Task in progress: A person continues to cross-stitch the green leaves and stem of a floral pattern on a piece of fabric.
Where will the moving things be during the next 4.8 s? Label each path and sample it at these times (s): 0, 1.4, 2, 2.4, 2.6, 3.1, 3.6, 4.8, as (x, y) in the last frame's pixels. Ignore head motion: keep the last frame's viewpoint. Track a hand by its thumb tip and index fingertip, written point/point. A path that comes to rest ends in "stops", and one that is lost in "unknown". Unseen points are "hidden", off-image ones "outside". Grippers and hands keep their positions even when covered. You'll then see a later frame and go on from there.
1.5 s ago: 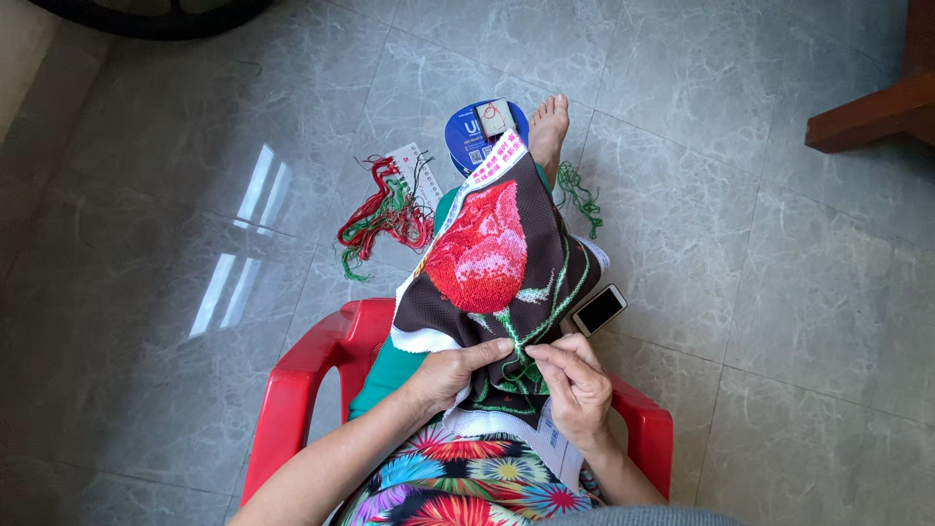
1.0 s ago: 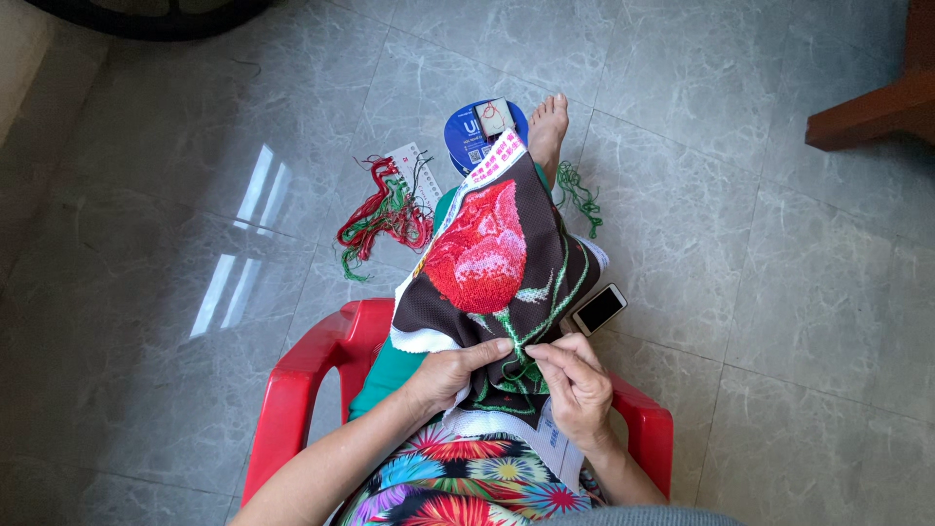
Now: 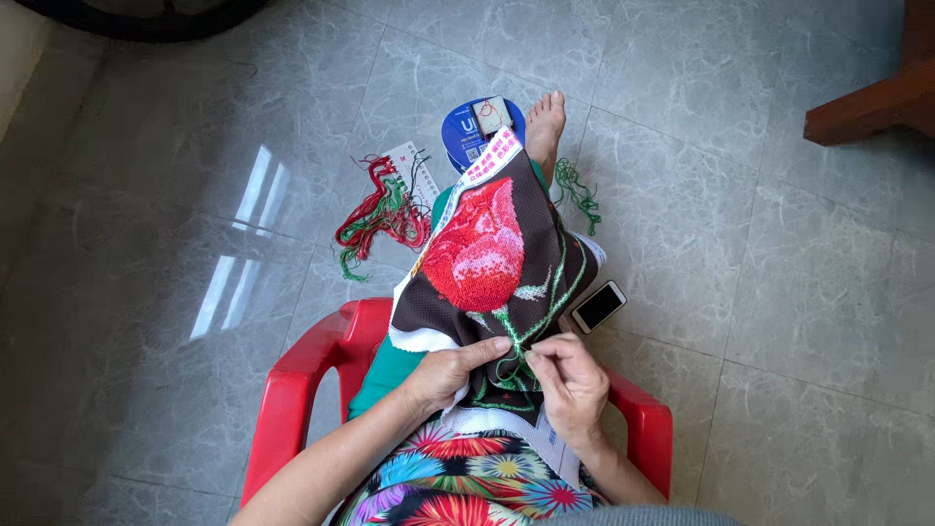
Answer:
needle with green thread: (524, 351) (452, 414) (508, 369) (523, 345) stops
right hand: (533, 354)/(535, 352) (463, 436)/(444, 446) (522, 378)/(512, 372) (532, 358)/(531, 343) (535, 357)/(530, 342) (538, 355)/(529, 341) (541, 351)/(527, 341) (533, 349)/(513, 350)

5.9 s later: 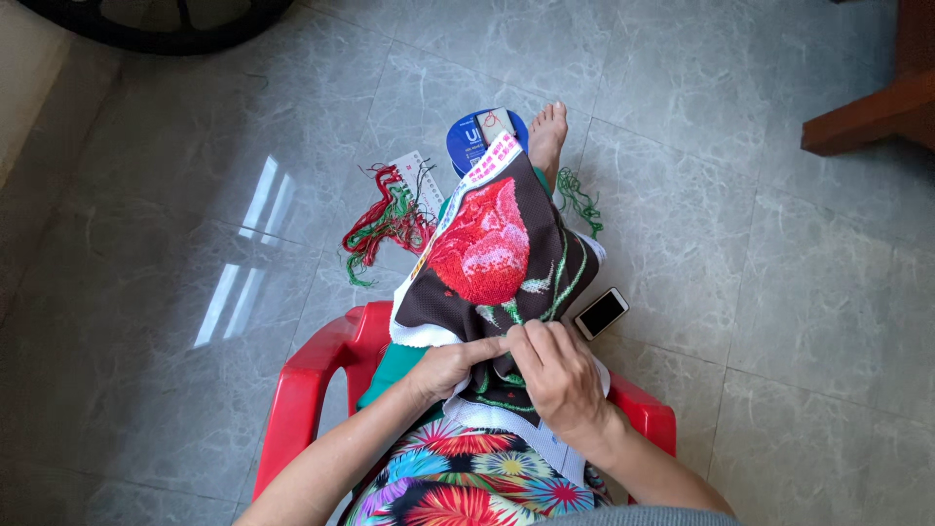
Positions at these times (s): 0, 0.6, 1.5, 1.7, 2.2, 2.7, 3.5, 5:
dark cross-stitch fabric with red rose pattern: (500, 300) (504, 304) (497, 299) (504, 297) (504, 288) (486, 309) (468, 304) (474, 310)
needle with green thread: (510, 336) (475, 407) (490, 394) (483, 385) (509, 372) (531, 361) (461, 333) (522, 331)
left hand: (506, 346)/(515, 336) (506, 339)/(502, 345) (468, 348)/(446, 384) (359, 327)/(363, 332) (497, 216)/(482, 217) (423, 311)/(396, 292) (419, 313)/(410, 292) (463, 335)/(463, 291)
right hand: (513, 335)/(514, 332) (483, 409)/(473, 412) (500, 406)/(490, 402) (479, 398)/(479, 403) (520, 386)/(517, 404) (545, 371)/(554, 380) (472, 351)/(460, 314) (548, 333)/(544, 329)

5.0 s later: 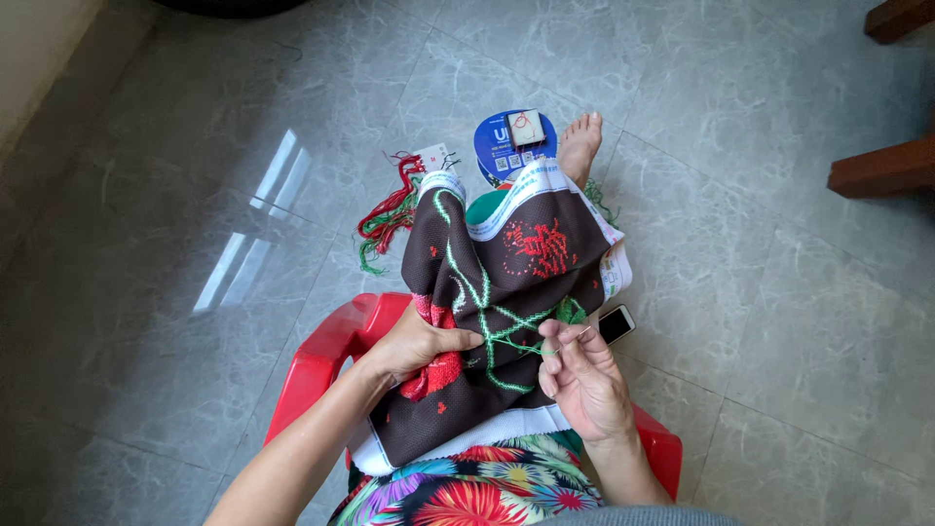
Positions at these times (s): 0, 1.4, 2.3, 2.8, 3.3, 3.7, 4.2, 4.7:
needle with green thread: (542, 340) (496, 348) (495, 349) (497, 349) (499, 350) (495, 353) stops
left hand: (483, 339)/(486, 293) (487, 342)/(489, 296) (488, 342)/(489, 299) (489, 341)/(488, 301) (488, 348)/(489, 312) (483, 351)/(488, 319) (488, 355)/(492, 322) (491, 357)/(497, 322)
right hand: (568, 346)/(565, 342) (513, 362)/(504, 346) (518, 358)/(502, 345) (515, 366)/(501, 347) (524, 353)/(504, 345) (511, 355)/(495, 343) (513, 361)/(499, 350) (517, 363)/(501, 353)

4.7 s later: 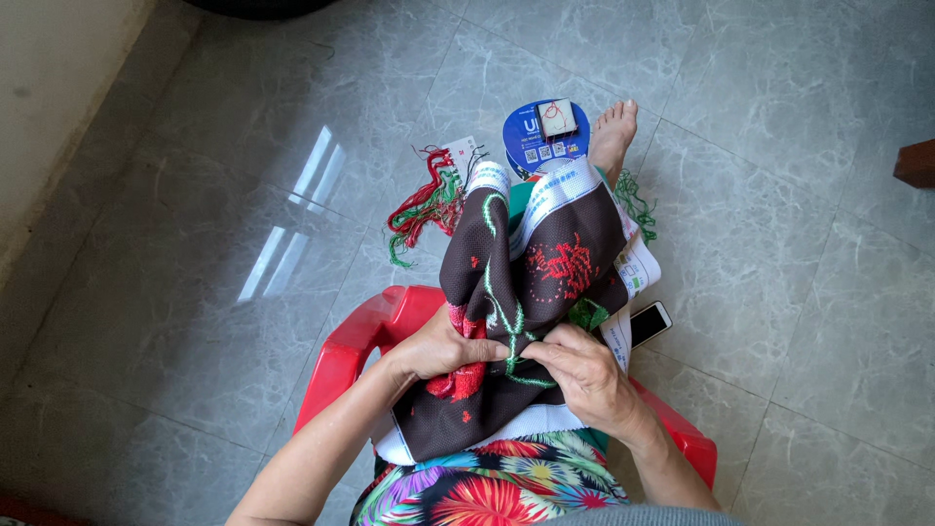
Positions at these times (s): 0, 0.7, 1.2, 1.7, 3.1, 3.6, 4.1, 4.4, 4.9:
needle with green thread: (519, 354) (517, 356) (518, 357) (518, 357) (519, 360) (521, 350) (505, 377) (501, 398) (491, 423)
left hand: (511, 352)/(518, 317) (512, 354)/(521, 320) (512, 355)/(519, 319) (512, 354)/(519, 322) (515, 357)/(521, 322) (511, 329)/(513, 296) (518, 317)/(508, 284) (523, 328)/(514, 290) (516, 328)/(514, 290)
right hand: (538, 359)/(521, 349) (534, 362)/(518, 351) (533, 363)/(519, 356) (529, 360)/(521, 359) (530, 358)/(522, 362) (530, 347)/(538, 339) (507, 387)/(502, 374) (509, 392)/(506, 404) (495, 461)/(480, 457)

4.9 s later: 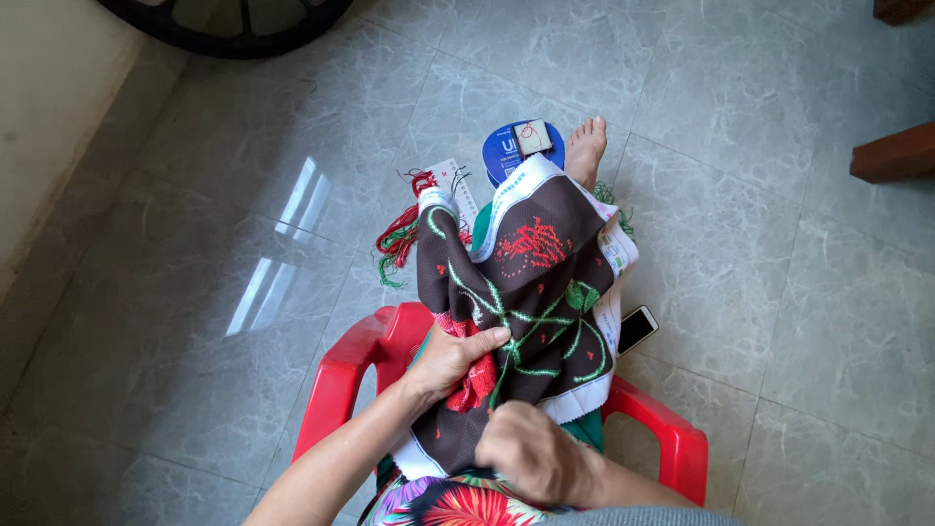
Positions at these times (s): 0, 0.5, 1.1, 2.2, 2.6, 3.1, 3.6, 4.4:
needle with green thread: (488, 424) (522, 347) (520, 346) (521, 352) (521, 351) (503, 355) (476, 419) (521, 352)
left hand: (506, 331)/(502, 297) (508, 342)/(509, 312) (507, 344)/(508, 316) (511, 351)/(510, 319) (513, 345)/(511, 313) (505, 333)/(508, 312) (510, 333)/(508, 301) (505, 343)/(510, 314)
right hand: (494, 459)/(480, 458) (536, 357)/(528, 343) (542, 356)/(527, 341) (536, 350)/(523, 354) (523, 352)/(530, 345) (506, 357)/(504, 350) (456, 466)/(455, 468) (532, 367)/(528, 351)

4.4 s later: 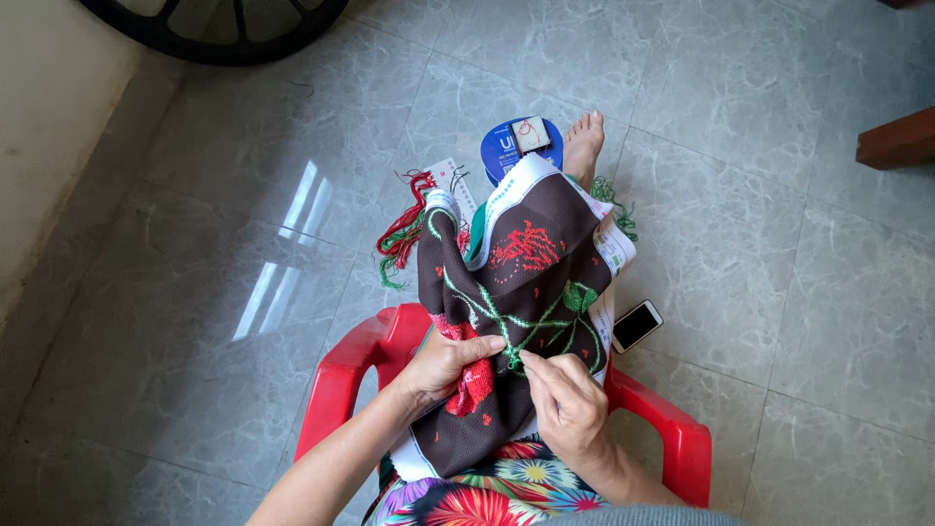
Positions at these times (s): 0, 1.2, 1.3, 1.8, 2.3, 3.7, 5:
dark cross-stitch fabric with red rose pattern: (514, 311) (513, 313) (514, 313) (515, 314) (515, 315) (529, 329) (522, 336)
needle with green thread: (519, 352) (519, 352) (518, 352) (518, 355) (518, 356) (562, 420) (537, 371)
left hand: (504, 344)/(508, 314) (509, 347)/(506, 316) (509, 347)/(505, 317) (506, 353)/(506, 331) (508, 355)/(512, 332) (522, 358)/(522, 338) (519, 366)/(523, 340)
right hand: (531, 367)/(525, 351) (533, 363)/(525, 351) (532, 367)/(524, 352) (532, 368)/(522, 355) (531, 366)/(525, 355) (588, 437)/(591, 442) (550, 381)/(544, 369)

